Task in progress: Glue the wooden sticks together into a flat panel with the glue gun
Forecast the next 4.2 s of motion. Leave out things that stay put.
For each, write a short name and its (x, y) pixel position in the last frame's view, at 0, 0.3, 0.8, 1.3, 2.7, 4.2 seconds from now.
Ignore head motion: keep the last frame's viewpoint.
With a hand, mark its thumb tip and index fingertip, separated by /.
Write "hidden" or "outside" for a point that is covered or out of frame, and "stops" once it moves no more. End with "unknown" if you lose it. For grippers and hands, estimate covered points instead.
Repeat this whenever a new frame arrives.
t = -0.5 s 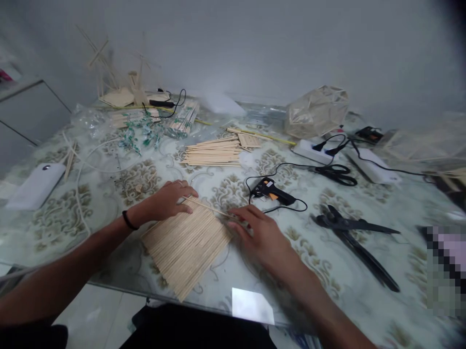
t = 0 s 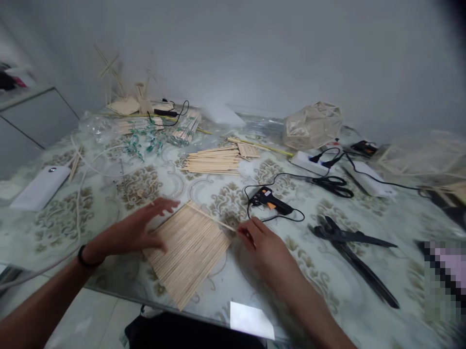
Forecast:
flat panel of wooden sticks: (189, 252) (198, 243) (209, 235) (208, 231) (208, 223) (207, 221)
single thin wooden stick: (213, 217) (211, 290) (207, 275) (211, 270) (210, 258) (210, 256)
left hand: (170, 248)/(180, 207) (180, 281)/(190, 243) (193, 290)/(204, 253) (188, 269)/(203, 255) (186, 255)/(200, 245) (191, 255)/(210, 243)
right hand: (242, 231)/(237, 236) (253, 289)/(248, 301) (242, 277)/(235, 284) (244, 267)/(243, 266) (246, 255)/(239, 253) (246, 253)/(235, 252)

